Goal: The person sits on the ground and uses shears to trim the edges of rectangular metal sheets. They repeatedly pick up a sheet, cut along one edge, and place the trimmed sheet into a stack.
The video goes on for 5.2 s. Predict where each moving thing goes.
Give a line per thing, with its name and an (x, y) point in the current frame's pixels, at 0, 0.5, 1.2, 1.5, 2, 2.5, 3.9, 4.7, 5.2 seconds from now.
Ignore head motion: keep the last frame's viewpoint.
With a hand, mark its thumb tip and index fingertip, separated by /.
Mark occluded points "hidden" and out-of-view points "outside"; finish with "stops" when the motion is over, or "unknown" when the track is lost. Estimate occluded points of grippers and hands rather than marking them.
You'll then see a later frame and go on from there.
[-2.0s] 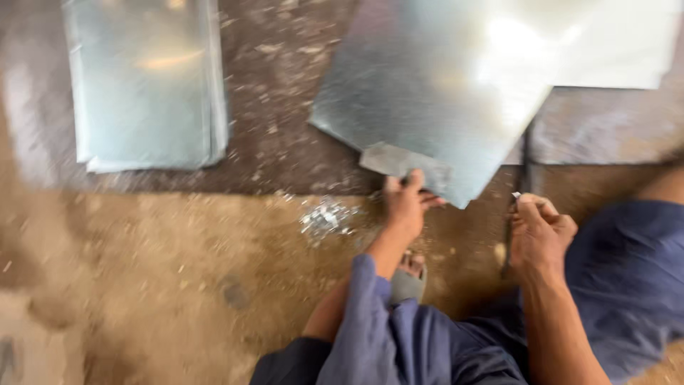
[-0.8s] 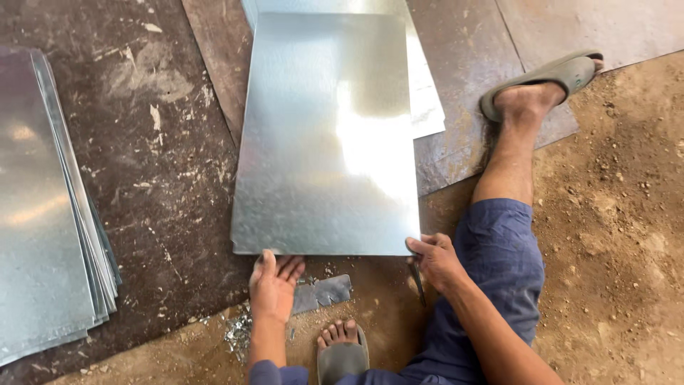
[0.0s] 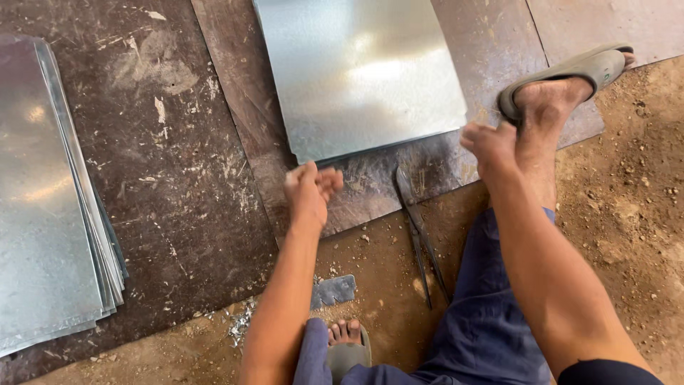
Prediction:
galvanized metal sheet: (37, 187) (37, 187) (37, 187) outside outside (23, 241) (265, 170) stops
small notched metal template: (326, 292) (326, 292) (326, 292) (326, 292) (326, 292) (326, 292) (326, 292) (347, 230) (348, 236)
left hand: (308, 168)/(310, 170) (48, 306)/(34, 254) (41, 333)/(31, 336) (53, 312)/(56, 318) (39, 318)/(66, 317) (196, 253)/(210, 272) (286, 295)/(285, 298) (353, 234)/(352, 214) (351, 252)/(352, 237)
right hand: (463, 127)/(473, 121) (428, 246)/(422, 249) (441, 259)/(435, 264) (431, 262)/(423, 265) (432, 263)/(427, 269) (356, 249)/(350, 256) (367, 232)/(370, 236) (370, 243)/(371, 228) (370, 243)/(370, 231)

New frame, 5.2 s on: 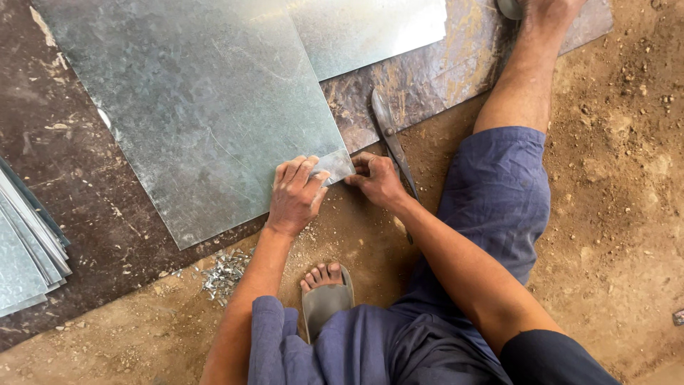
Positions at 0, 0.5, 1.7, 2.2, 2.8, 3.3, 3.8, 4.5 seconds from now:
small notched metal template: (321, 171) (319, 169) (312, 173) (313, 172) (318, 166) (317, 168) (317, 164) (307, 163)
long dark metal shears: (394, 152) (394, 152) (391, 149) (391, 170) (384, 213) (380, 206) stops
left hand: (324, 190)/(324, 173) (328, 182)/(327, 173) (328, 176)/(324, 165) (329, 176)/(330, 164) (337, 167)/(343, 163) (337, 167)/(341, 165) (333, 160)/(339, 162) (311, 161)/(334, 156)
right hand: (345, 178)/(344, 164) (343, 167)/(346, 166) (382, 198)/(403, 195) (388, 213)/(391, 227) (393, 260)/(387, 261) (388, 243)/(402, 257) (384, 239)/(386, 252) (382, 232)/(397, 251)

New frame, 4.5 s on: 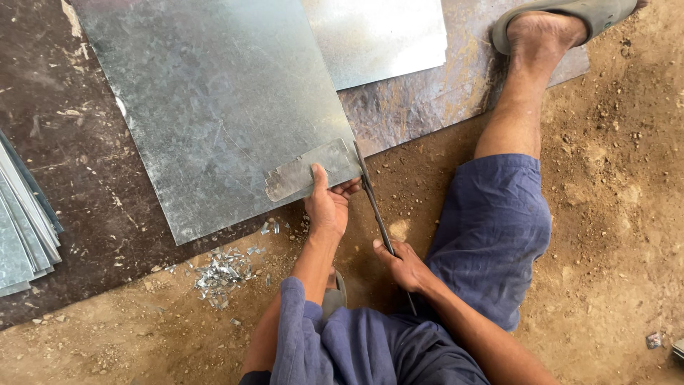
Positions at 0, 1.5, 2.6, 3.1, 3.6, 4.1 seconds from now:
galvanized metal sheet: (219, 102) (204, 111) (200, 111) (236, 99) (273, 73) (278, 71)
small notched metal template: (308, 170) (145, 195) (144, 195) (237, 184) (301, 180) (295, 182)
long dark metal shears: (377, 214) (305, 214) (293, 215) (378, 194) (396, 169) (396, 169)
left hand: (315, 166)/(336, 164) (189, 191)/(191, 209) (189, 191)/(191, 208) (264, 180)/(266, 185) (310, 180)/(313, 182) (311, 180)/(313, 181)
right hand: (377, 241)/(390, 260) (327, 225)/(339, 218) (323, 226)/(354, 226) (378, 230)/(377, 247) (367, 184)/(361, 189) (370, 186)/(367, 188)

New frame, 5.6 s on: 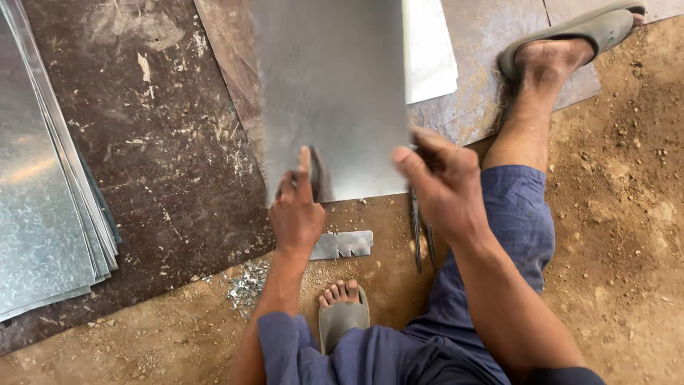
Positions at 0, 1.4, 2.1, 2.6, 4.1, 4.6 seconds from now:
galvanized metal sheet: (333, 86) (265, 116) (262, 124) (264, 124) (263, 127) (262, 122)
small notched metal template: (337, 245) (347, 187) (353, 192) (350, 191) (345, 194) (352, 189)
long dark metal shears: (421, 230) (421, 230) (421, 230) (421, 230) (424, 197) (407, 235)
left hand: (307, 190)/(300, 156) (352, 196)/(352, 170) (348, 213)/(353, 197) (349, 214)/(353, 201) (363, 197)/(365, 190) (367, 193)/(370, 190)
right hand: (401, 166)/(394, 141) (377, 202)/(378, 187) (375, 203)/(376, 192) (376, 202)/(377, 193) (415, 243)/(411, 253) (406, 278)/(401, 285)

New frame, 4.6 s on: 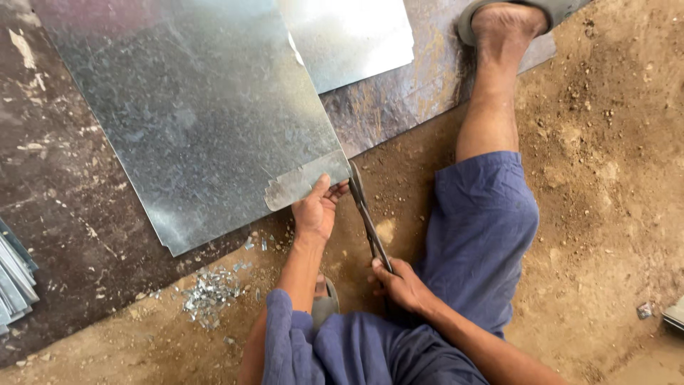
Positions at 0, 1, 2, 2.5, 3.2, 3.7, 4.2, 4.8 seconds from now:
galvanized metal sheet: (192, 107) (196, 111) (119, 126) (180, 120) (192, 132) (195, 126) (233, 88) (239, 81)
small notched metal template: (307, 180) (297, 177) (196, 204) (149, 210) (146, 211) (167, 208) (261, 187) (266, 188)
long dark metal shears: (370, 227) (363, 217) (357, 214) (302, 230) (262, 230) (294, 259) (365, 171) (365, 171)
left hand: (325, 178)/(328, 175) (307, 173)/(324, 173) (241, 206)/(230, 183) (165, 211)/(178, 226) (167, 212)/(179, 228) (185, 209)/(195, 220) (276, 185)/(284, 193) (280, 188)/(286, 195)
right hand: (373, 262)/(370, 269) (365, 245)/(368, 258) (372, 252)/(364, 251) (338, 236)/(348, 229) (305, 228)/(327, 219) (330, 279)/(336, 284) (365, 186)/(354, 190) (349, 185)/(347, 188)

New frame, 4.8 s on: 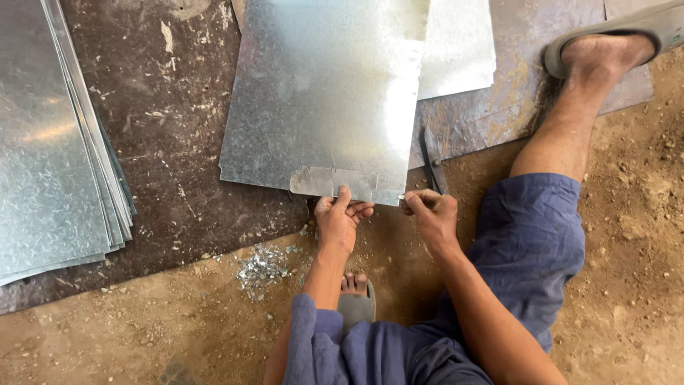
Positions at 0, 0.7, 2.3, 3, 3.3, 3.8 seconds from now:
galvanized metal sheet: (326, 86) (332, 95) (292, 141) (333, 79) (367, 98) (372, 64)
small notched metal template: (333, 183) (330, 190) (325, 236) stops
left hand: (344, 186)/(348, 194) (343, 197)/(354, 195) outside/(42, 323) (237, 202)/(240, 196) (299, 204)/(290, 191) (306, 207)/(301, 202)
right hand: (409, 195)/(406, 198) (350, 227)/(351, 203) (410, 202)/(408, 201) (416, 192)/(417, 201) (452, 188)/(457, 188) (428, 194)/(423, 199)

